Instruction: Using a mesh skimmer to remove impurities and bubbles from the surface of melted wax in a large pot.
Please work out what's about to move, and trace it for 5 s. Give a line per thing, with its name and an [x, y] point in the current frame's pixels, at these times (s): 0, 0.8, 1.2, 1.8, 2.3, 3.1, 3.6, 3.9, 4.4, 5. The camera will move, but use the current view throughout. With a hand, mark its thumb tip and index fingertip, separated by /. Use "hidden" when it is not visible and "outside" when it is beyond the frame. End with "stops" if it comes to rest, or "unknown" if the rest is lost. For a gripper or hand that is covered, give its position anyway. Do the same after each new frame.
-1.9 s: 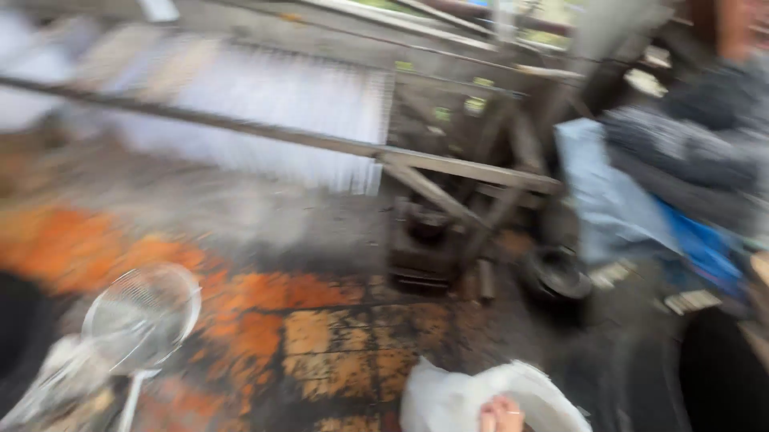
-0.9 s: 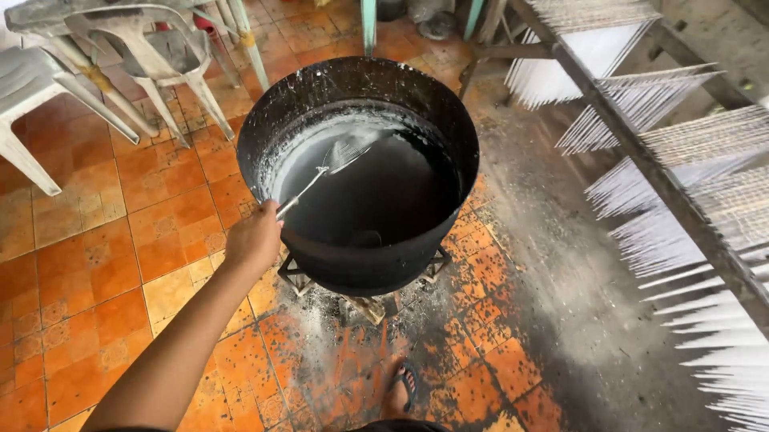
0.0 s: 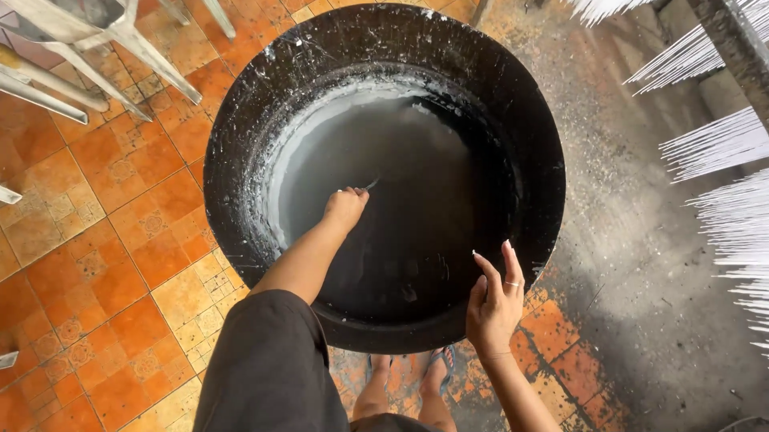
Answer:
wire mesh skimmer: [370, 185] [373, 244] [374, 272] [420, 241] [419, 244] [420, 243] [428, 241] [431, 221] [374, 203] hidden
left hand: [351, 198]/[356, 191] [326, 253]/[335, 251] [364, 272]/[359, 272] [377, 239]/[379, 242] [372, 243]/[372, 245] [367, 239]/[366, 241] [359, 233]/[359, 235] [348, 227]/[349, 229] [288, 224]/[288, 220] [382, 234]/[382, 231]
right hand: [485, 278]/[477, 258] [488, 283]/[474, 260] [491, 283]/[482, 256] [499, 290]/[519, 261] [498, 288]/[515, 259] [501, 289]/[512, 260] stops

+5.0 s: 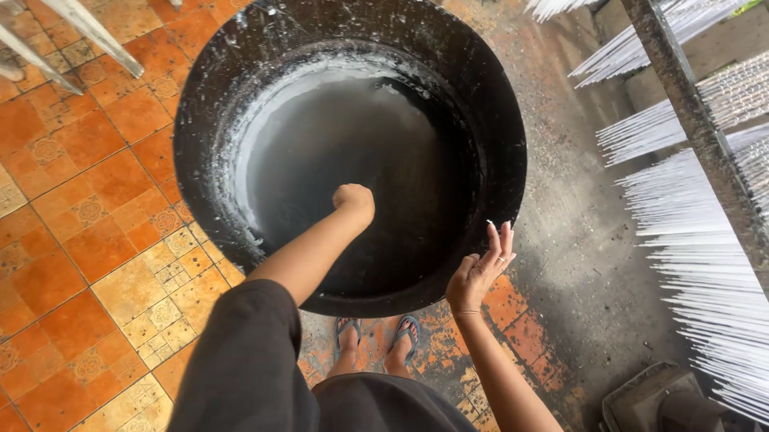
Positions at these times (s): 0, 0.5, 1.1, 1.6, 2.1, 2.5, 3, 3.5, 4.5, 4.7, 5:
wire mesh skimmer: hidden hidden [398, 226] [399, 222] [329, 191] [318, 199] [316, 224] [353, 244] [333, 162] [333, 184] [362, 225]
left hand: [355, 211]/[354, 208] [377, 215]/[379, 215] [369, 218]/[368, 209] [344, 214]/[341, 204] [266, 173]/[267, 159] [292, 175]/[289, 173] [309, 211]/[306, 212] [320, 234]/[323, 223] [266, 154]/[259, 143] [281, 177]/[282, 165] [305, 211]/[306, 202]

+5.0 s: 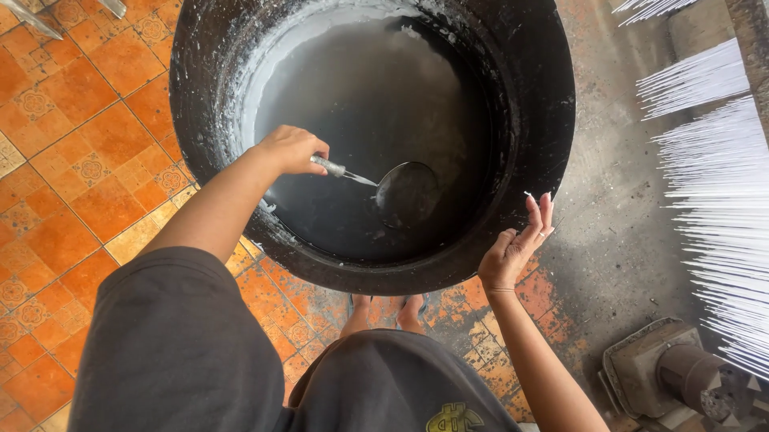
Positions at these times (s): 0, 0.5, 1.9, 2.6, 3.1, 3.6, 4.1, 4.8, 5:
wire mesh skimmer: [384, 187] [374, 147] [335, 86] [353, 170] [307, 171] hidden hidden hidden [379, 193]
left hand: [323, 172]/[323, 161] [286, 140]/[281, 125] [243, 151]/[228, 140] [281, 266]/[264, 251] [268, 200]/[265, 187] [310, 178]/[315, 180] [384, 164]/[381, 158] [386, 217]/[386, 225] [356, 197]/[358, 205]
right hand: [512, 232]/[527, 199] [511, 232]/[525, 199] [504, 229]/[519, 199] [471, 223]/[463, 211] [473, 227]/[462, 223] [479, 226]/[466, 221] [488, 230]/[473, 224] [504, 230]/[496, 218] [498, 223]/[493, 209]

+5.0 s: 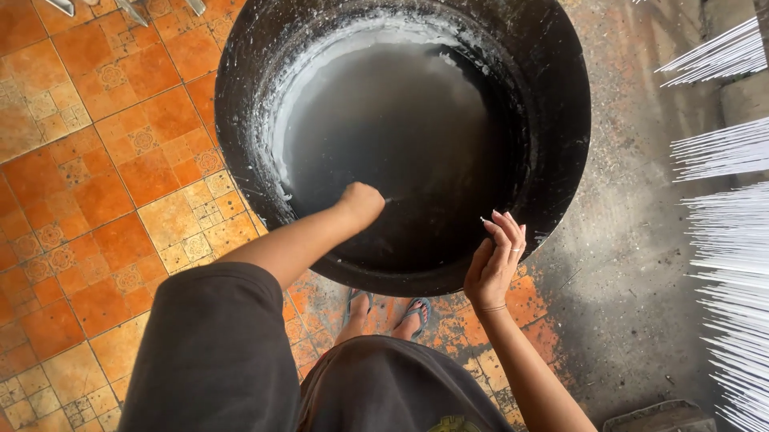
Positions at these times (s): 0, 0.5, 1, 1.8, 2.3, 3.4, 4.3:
wire mesh skimmer: [389, 200] [401, 202] [414, 204] [415, 201] [415, 160] [426, 175] [413, 244]
left hand: [367, 200]/[367, 208] [380, 217]/[380, 218] [380, 198]/[382, 190] [370, 191]/[376, 182] [342, 158]/[346, 151] [317, 235]/[320, 213] [376, 372]/[369, 345]
right hand: [489, 241]/[485, 225] [491, 238]/[487, 233] [493, 242]/[499, 227] [489, 251]/[495, 232] [493, 251]/[495, 235] [488, 245]/[490, 250] [465, 200]/[454, 188]

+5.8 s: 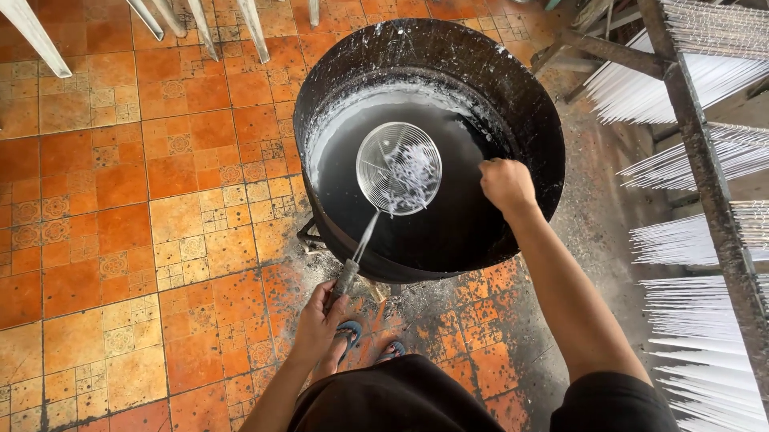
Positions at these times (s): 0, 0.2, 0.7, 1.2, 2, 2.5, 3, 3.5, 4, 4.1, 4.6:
wire mesh skimmer: [388, 192] [368, 180] [364, 177] [373, 169] [427, 179] [450, 181] [456, 189] [492, 187] [488, 188] [484, 187] [452, 192]
left hand: [345, 298]/[343, 284] [335, 291]/[332, 277] [334, 290]/[330, 275] [341, 284]/[340, 271] [392, 288]/[390, 275] [421, 291]/[424, 282] [443, 308]/[440, 285] [330, 197]/[313, 180] [311, 192]/[318, 186] [313, 192]/[318, 185] [432, 163]/[445, 155]
right hand: [495, 176]/[493, 181] [499, 207]/[510, 166] [474, 238]/[476, 231] [502, 218]/[531, 196] [485, 249]/[524, 281] [436, 269]/[421, 261] [439, 289]/[429, 288] [463, 293]/[453, 293] [461, 294]/[451, 290] [458, 292]/[448, 289] [433, 294]/[423, 287]

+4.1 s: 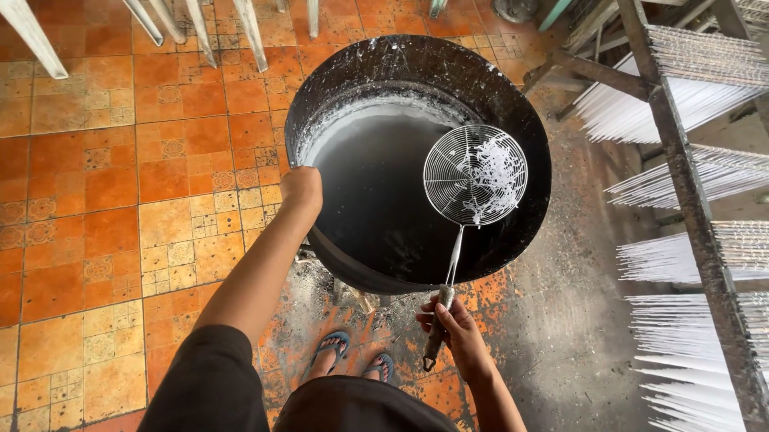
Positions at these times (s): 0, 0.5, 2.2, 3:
wire mesh skimmer: [467, 202] [436, 205] [384, 201] [389, 212]
left hand: [300, 201]/[305, 194] [417, 176]/[430, 168] [320, 296]/[318, 291] [312, 298]/[311, 289]
right hand: [440, 305]/[430, 302] [415, 306]/[405, 299] outside outside

